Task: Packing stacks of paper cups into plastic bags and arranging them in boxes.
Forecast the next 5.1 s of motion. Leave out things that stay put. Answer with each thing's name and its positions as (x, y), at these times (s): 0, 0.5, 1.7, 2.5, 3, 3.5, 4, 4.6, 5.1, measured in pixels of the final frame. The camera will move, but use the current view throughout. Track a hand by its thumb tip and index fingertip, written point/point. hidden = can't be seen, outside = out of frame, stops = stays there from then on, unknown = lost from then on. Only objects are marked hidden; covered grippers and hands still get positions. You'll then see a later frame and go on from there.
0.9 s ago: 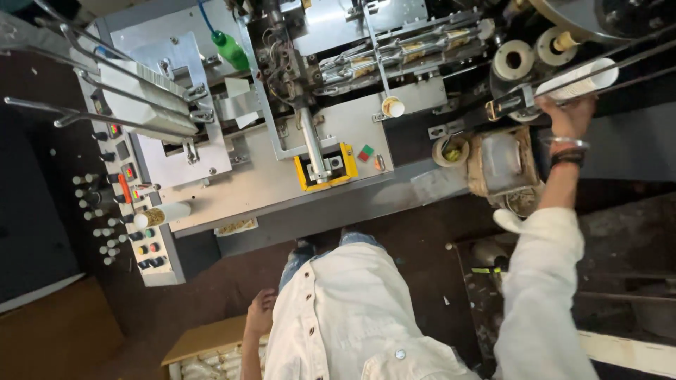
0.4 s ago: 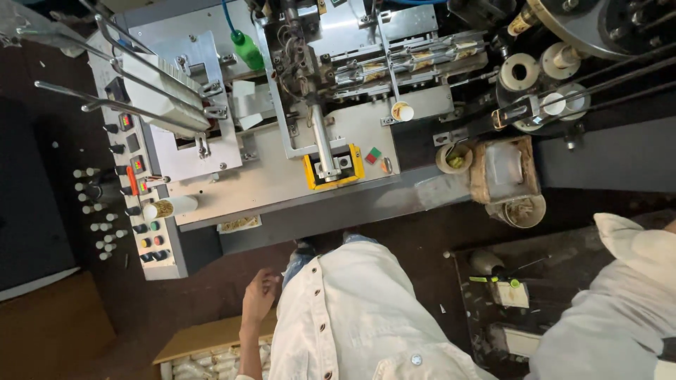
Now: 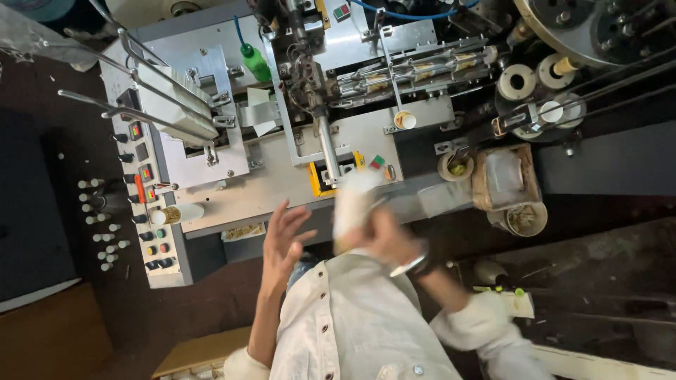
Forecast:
tall stack of paper cups: (354, 209) (326, 228) (206, 203) (193, 198) stops
short stack of paper cups: hidden hidden (213, 259) (277, 183) (266, 178) stops
clear plastic bag: hidden hidden hidden hidden (408, 196) (404, 189) (262, 243) (227, 240) (245, 229)
left hand: (306, 236)/(292, 205) (292, 232)/(293, 217) (190, 268)/(202, 256) (214, 264)/(219, 253) (249, 262)/(256, 257) (265, 259)/(265, 251) (260, 247)/(264, 248) (212, 241)/(218, 234) (199, 250)/(208, 248)
right hand: (348, 234)/(349, 195) (338, 238)/(345, 204) (204, 226)/(210, 203) (269, 198)/(283, 176) (407, 201)/(426, 191) (409, 187)/(410, 185) (267, 231)/(264, 228) (218, 226)/(218, 219) (258, 197)/(256, 204)

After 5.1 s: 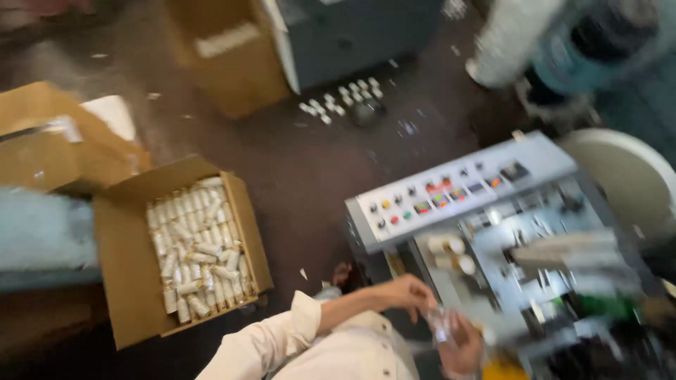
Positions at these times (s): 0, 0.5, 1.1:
tall stack of paper cups: (456, 263) (456, 263) (414, 298)
clear plastic bag: (439, 325) (424, 317) hidden
left hand: (431, 305)/(431, 310) (421, 301)/(423, 304) (420, 285)/(419, 287)
right hand: (464, 318)/(451, 310) (442, 314)/(440, 312) (437, 283)/(433, 285)

